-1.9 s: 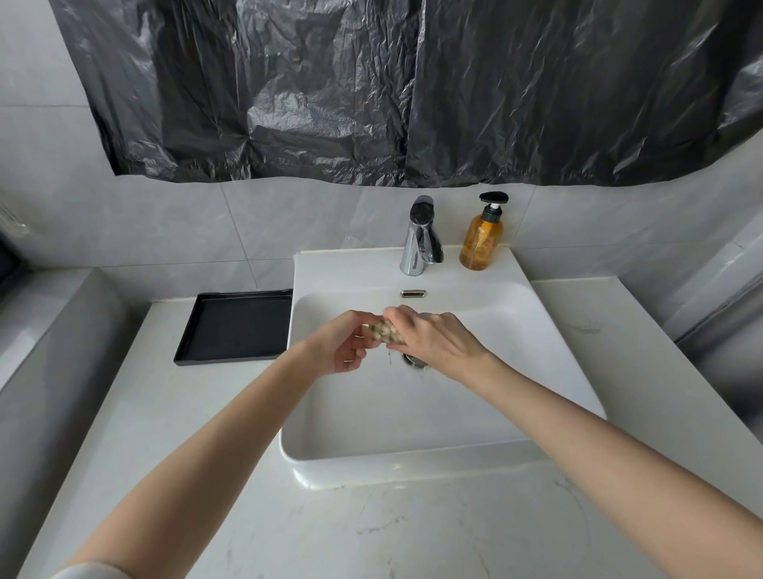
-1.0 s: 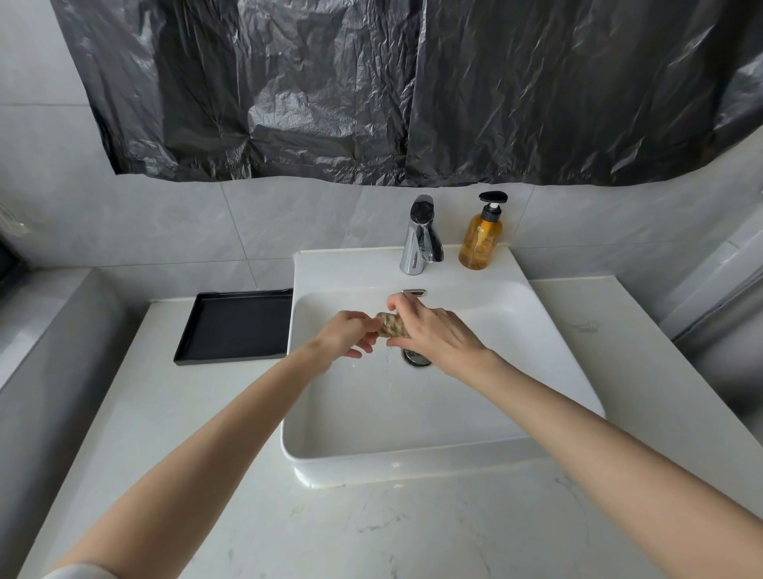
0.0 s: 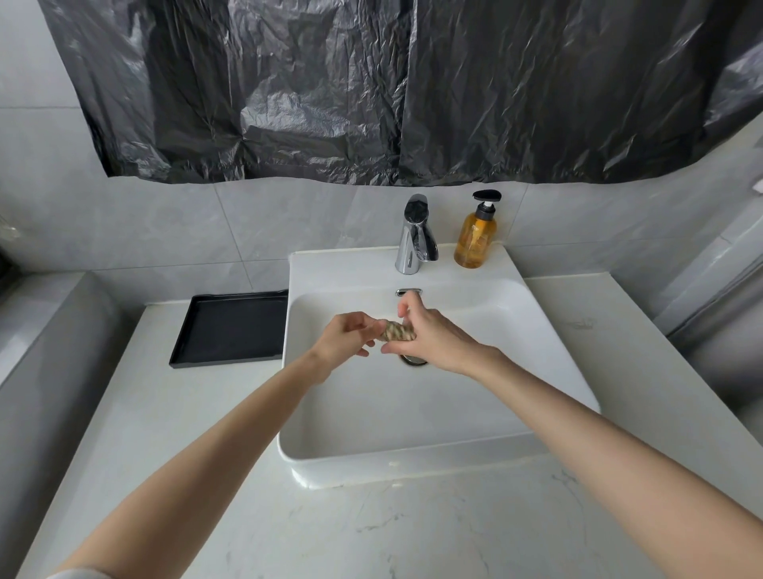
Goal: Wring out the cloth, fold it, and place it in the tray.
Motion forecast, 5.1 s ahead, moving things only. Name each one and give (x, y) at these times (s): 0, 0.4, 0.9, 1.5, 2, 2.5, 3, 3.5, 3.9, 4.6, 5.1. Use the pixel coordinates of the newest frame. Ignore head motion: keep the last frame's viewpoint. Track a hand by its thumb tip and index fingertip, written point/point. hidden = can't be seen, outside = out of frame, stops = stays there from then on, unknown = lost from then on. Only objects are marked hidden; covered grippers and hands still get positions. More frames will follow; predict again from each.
beige checkered cloth: (397, 331) (393, 336) (404, 310) (402, 328) (418, 313) (429, 319) (451, 309) (456, 301) (483, 295) (254, 363) (116, 436)
left hand: (386, 322)/(382, 333) (389, 328)/(384, 338) (390, 313)/(397, 292) (388, 325)/(392, 325) (401, 314)/(403, 303) (397, 314)/(405, 301) (442, 306)/(424, 297) (465, 330)/(435, 310) (465, 302)/(456, 310) (179, 334)/(161, 330) (26, 383)/(8, 385)
right hand: (380, 348)/(404, 320) (401, 360)/(407, 328) (402, 309)/(418, 313) (405, 341)/(414, 318) (404, 331)/(418, 311) (435, 313)/(428, 308) (457, 282)/(448, 281) (479, 257)/(472, 262) (490, 233)/(481, 237) (310, 328)/(325, 305) (181, 386)/(187, 370)

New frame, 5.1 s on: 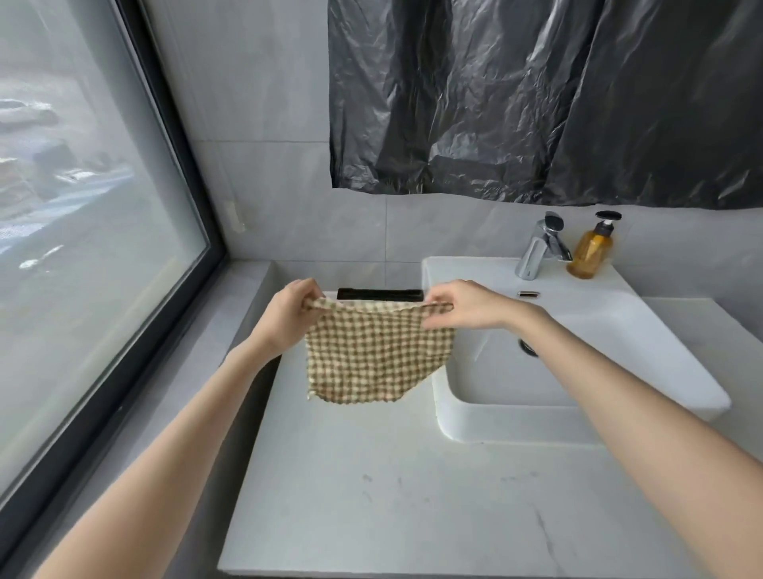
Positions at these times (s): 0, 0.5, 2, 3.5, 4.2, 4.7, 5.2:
beige checkered cloth: (377, 349) (357, 332) (339, 408) (367, 316) (374, 311) (370, 307) (378, 307)
left hand: (321, 308)/(317, 307) (314, 323)/(298, 315) (287, 391)/(285, 390) (323, 305)/(321, 304) (339, 297)/(340, 296) (342, 287)/(339, 283) (365, 315)/(365, 301)
right hand: (424, 319)/(425, 309) (399, 289)/(392, 296) (386, 388)/(382, 390) (417, 301)/(410, 305) (418, 296)/(408, 296) (406, 304)/(404, 288) (389, 318)/(400, 301)

